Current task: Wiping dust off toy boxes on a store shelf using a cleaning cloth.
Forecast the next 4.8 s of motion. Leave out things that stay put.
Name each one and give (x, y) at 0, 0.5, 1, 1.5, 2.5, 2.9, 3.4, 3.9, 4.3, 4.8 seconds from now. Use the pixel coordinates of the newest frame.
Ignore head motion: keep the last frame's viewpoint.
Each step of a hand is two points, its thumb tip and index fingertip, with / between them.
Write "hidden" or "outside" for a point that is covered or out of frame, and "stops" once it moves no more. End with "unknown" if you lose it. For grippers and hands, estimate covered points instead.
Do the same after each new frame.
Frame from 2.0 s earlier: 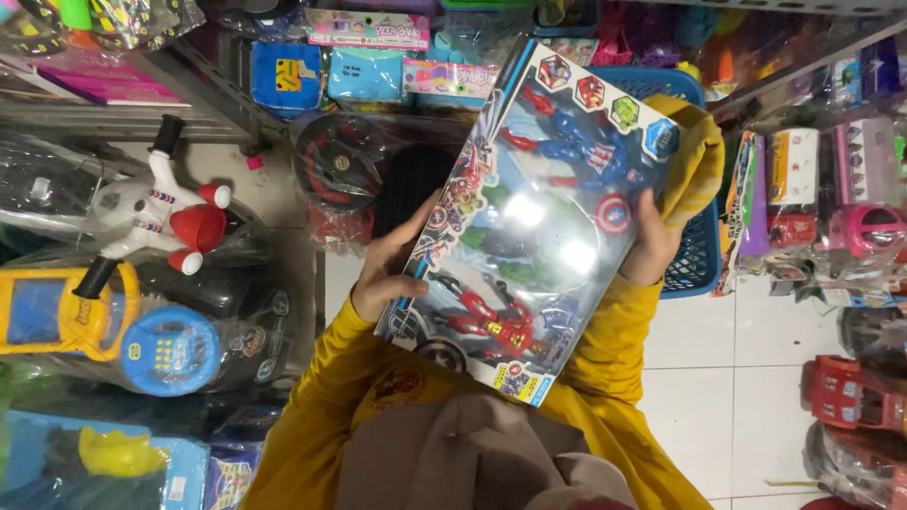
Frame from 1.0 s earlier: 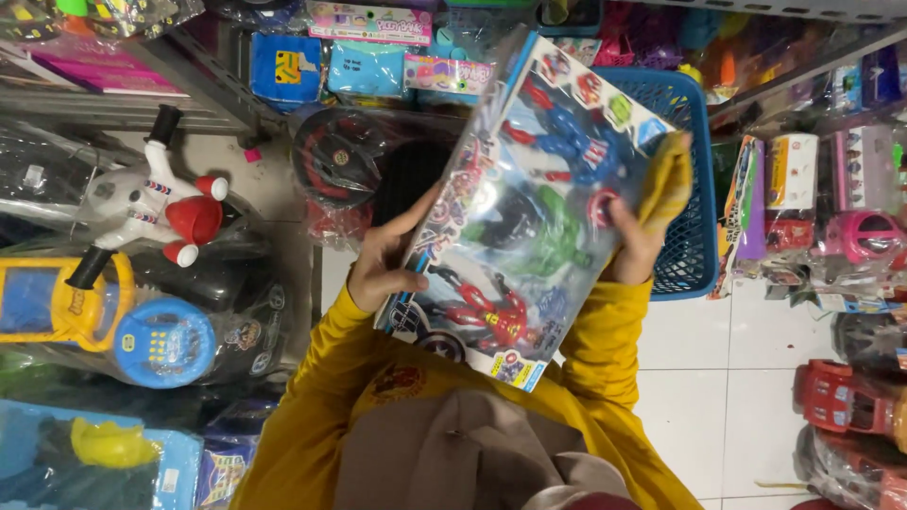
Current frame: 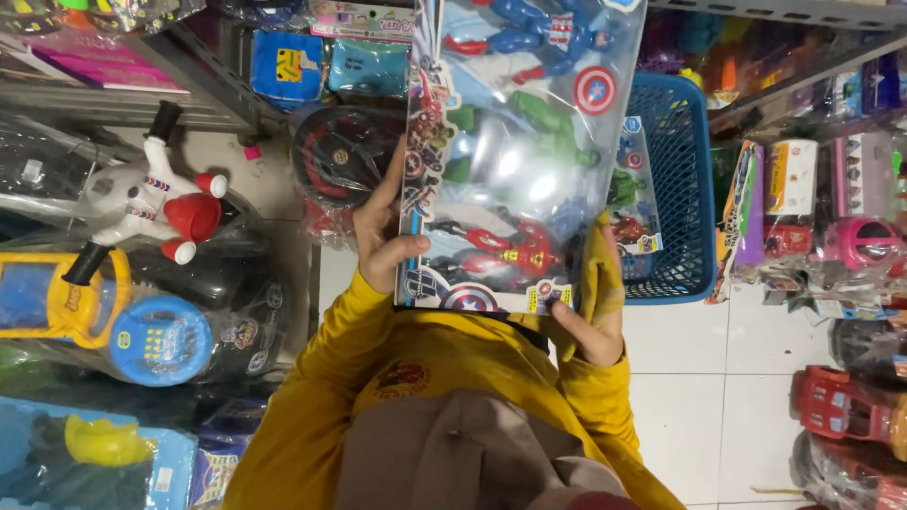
superhero action figure box: (513, 142) (513, 122) (512, 216) (513, 202) (510, 220) (505, 213) (486, 172) (541, 224) (588, 297) (584, 202)
yellow cleaning cloth: (601, 276) (658, 221) (684, 179) (686, 218) (690, 232) (680, 243) (644, 249) (650, 204) (607, 208) (704, 205)
left hand: (421, 245)/(407, 139) (481, 268)/(416, 167) (382, 240)/(385, 127) (370, 248)/(366, 140) (364, 246)/(365, 146) (358, 249)/(356, 144) (354, 230)/(332, 133) (394, 197)/(363, 103) (493, 235)/(529, 154) (481, 162)/(500, 93)
right hand: (550, 308)/(607, 228) (611, 240)/(658, 209) (658, 230)/(703, 186) (648, 245)/(683, 203) (642, 262)/(671, 217) (628, 263)/(649, 226) (609, 261)/(643, 218) (639, 222)/(625, 204) (616, 221)/(585, 214) (686, 226)/(624, 197)

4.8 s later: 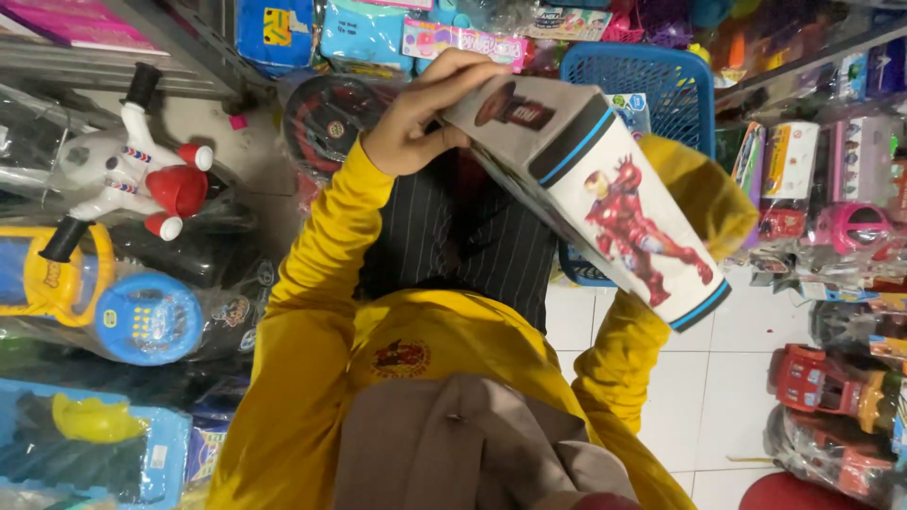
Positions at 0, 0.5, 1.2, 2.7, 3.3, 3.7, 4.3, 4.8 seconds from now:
superhero action figure box: (581, 191) (594, 147) (587, 125) (558, 141) (543, 133) (550, 133) (543, 132) (558, 163)
yellow cleaning cloth: (704, 195) (749, 239) (647, 244) (612, 117) (610, 171) (491, 222) (468, 207) (520, 131)
left hand: (475, 148)/(496, 74) (497, 144)/(513, 61) (435, 167)/(412, 112) (416, 198)/(387, 119) (390, 184)/(368, 115) (396, 174)/(380, 104) (391, 183)/(370, 114) (404, 202)/(392, 131)
right hand: (684, 217)/(622, 185) (664, 246)/(718, 209) (672, 222)/(658, 187) (539, 152)/(571, 92) (562, 199)/(581, 151) (487, 256)/(455, 219) (461, 237)/(415, 205) (464, 197)/(436, 142)

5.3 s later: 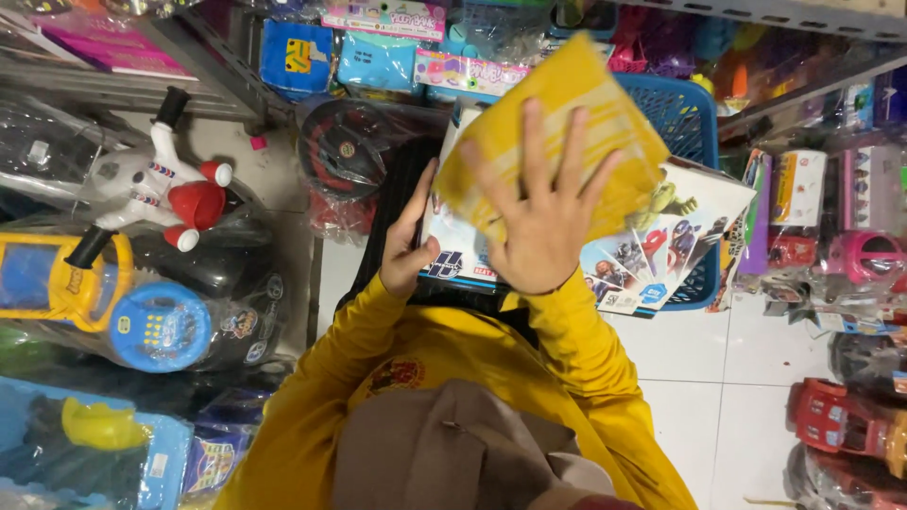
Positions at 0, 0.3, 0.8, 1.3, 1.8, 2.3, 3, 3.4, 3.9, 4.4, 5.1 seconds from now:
superhero action figure box: (584, 210) (559, 190) (549, 186) (518, 158) (571, 165) (568, 185) (544, 184) (533, 174) (561, 160) (528, 152) (560, 192)
yellow cleaning cloth: (556, 146) (588, 166) (666, 158) (597, 233) (502, 249) (544, 164) (556, 184) (665, 149) (500, 242) (616, 202) (649, 177)
left hand: (439, 241)/(432, 166) (406, 223)/(394, 156) (393, 225)/(382, 156) (380, 207)/(360, 141) (428, 206)/(409, 136) (421, 222)/(411, 149) (406, 224)/(391, 153) (383, 222)/(363, 146) (414, 208)/(396, 139) (392, 215)/(365, 144) (418, 230)/(403, 159)
right hand: (482, 202)/(468, 138) (517, 219)/(514, 162) (576, 224)/(587, 160) (566, 275)/(548, 232) (488, 281)/(450, 254) (493, 220)/(451, 180) (535, 235)/(497, 192) (581, 220)/(578, 166) (469, 287)/(431, 262) (545, 242)/(534, 200) (596, 203)/(617, 144)

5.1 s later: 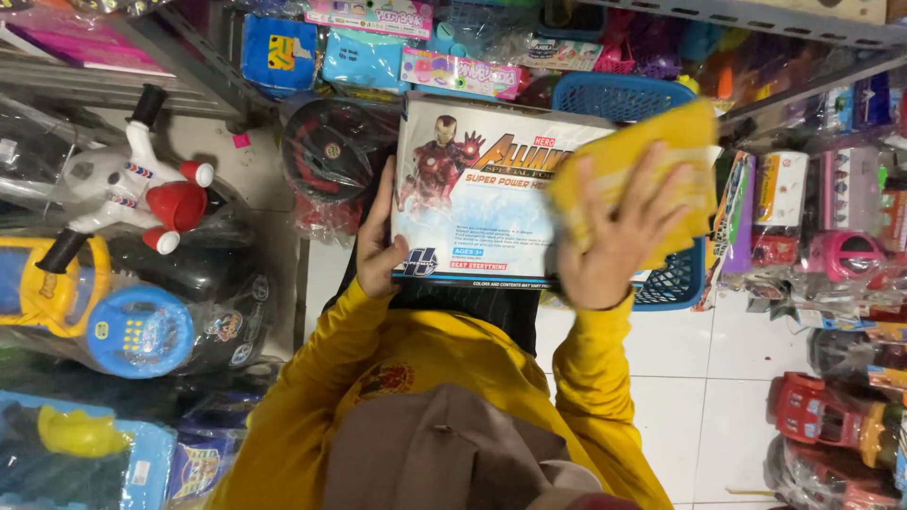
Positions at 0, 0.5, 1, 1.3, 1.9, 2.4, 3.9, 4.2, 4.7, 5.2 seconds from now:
superhero action figure box: (550, 195) (566, 215) (532, 171) (511, 164) (583, 163) (505, 169) (518, 157) (545, 186) (576, 210) (559, 201)
yellow cleaning cloth: (638, 181) (560, 148) (595, 204) (661, 233) (693, 300) (574, 307) (669, 248) (559, 209) (513, 176) (525, 198)
left hand: (406, 235)/(391, 161) (434, 248)/(428, 173) (388, 220)/(370, 149) (367, 209)/(349, 141) (410, 171)/(384, 105) (450, 189)/(435, 94) (403, 224)/(385, 157) (420, 230)/(401, 149) (433, 245)/(423, 157) (421, 232)/(417, 152)
right hand: (585, 207)/(606, 148) (479, 196)/(479, 138) (525, 250)/(524, 203) (629, 254)/(660, 229) (633, 293)/(638, 248) (559, 342)/(566, 337) (669, 267)/(702, 257) (539, 262)/(522, 210) (487, 225)/(446, 179) (491, 248)/(456, 202)

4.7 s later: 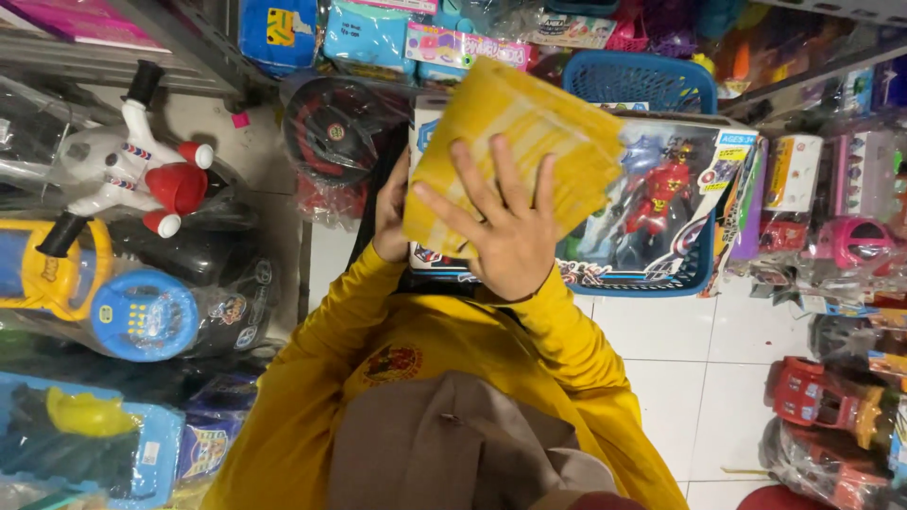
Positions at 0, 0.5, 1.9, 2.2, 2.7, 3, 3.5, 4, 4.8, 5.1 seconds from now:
superhero action figure box: (578, 191) (561, 182) (534, 176) (545, 192) (558, 198) (569, 202) (544, 198) (526, 151) (548, 159) (560, 179)
yellow cleaning cloth: (513, 156) (526, 179) (655, 187) (685, 179) (549, 172) (541, 142) (618, 157) (588, 213) (543, 220) (530, 213)
left hand: (429, 228)/(419, 136) (417, 215)/(412, 130) (375, 207)/(373, 123) (386, 218)/(384, 131) (417, 226)/(406, 136) (432, 229)/(421, 135) (403, 223)/(401, 131) (379, 189)/(369, 99) (400, 198)/(382, 94) (416, 201)/(405, 107)
right hand: (485, 208)/(443, 159) (489, 231)/(453, 183) (589, 243)/(575, 186) (604, 227)/(603, 161) (515, 227)/(483, 175) (493, 210)/(452, 153) (587, 215)/(552, 156) (551, 263)/(534, 211) (492, 275)/(451, 248) (469, 274)/(431, 239)

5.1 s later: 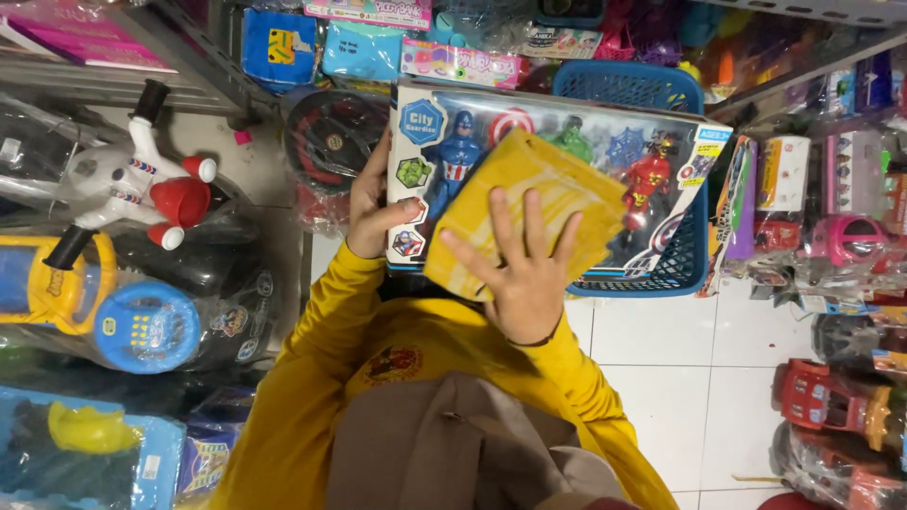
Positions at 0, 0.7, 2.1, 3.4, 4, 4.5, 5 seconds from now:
superhero action figure box: (553, 181) (547, 214) (537, 157) (518, 174) (495, 150) (493, 127) (561, 96)
yellow cleaning cloth: (524, 215) (549, 158) (478, 232) (638, 192) (662, 205) (600, 242) (600, 242)
left hand: (413, 206)/(402, 117) (435, 235)/(425, 144) (404, 200)/(378, 117) (383, 214)/(370, 135) (372, 200)/(354, 129) (358, 191)/(340, 105) (374, 155)/(385, 91)
right hand: (467, 276)/(429, 242) (509, 221)/(475, 174) (455, 274)/(410, 241) (575, 247)/(563, 190) (637, 220)/(656, 191) (634, 200)/(619, 182) (746, 91)/(754, 43)

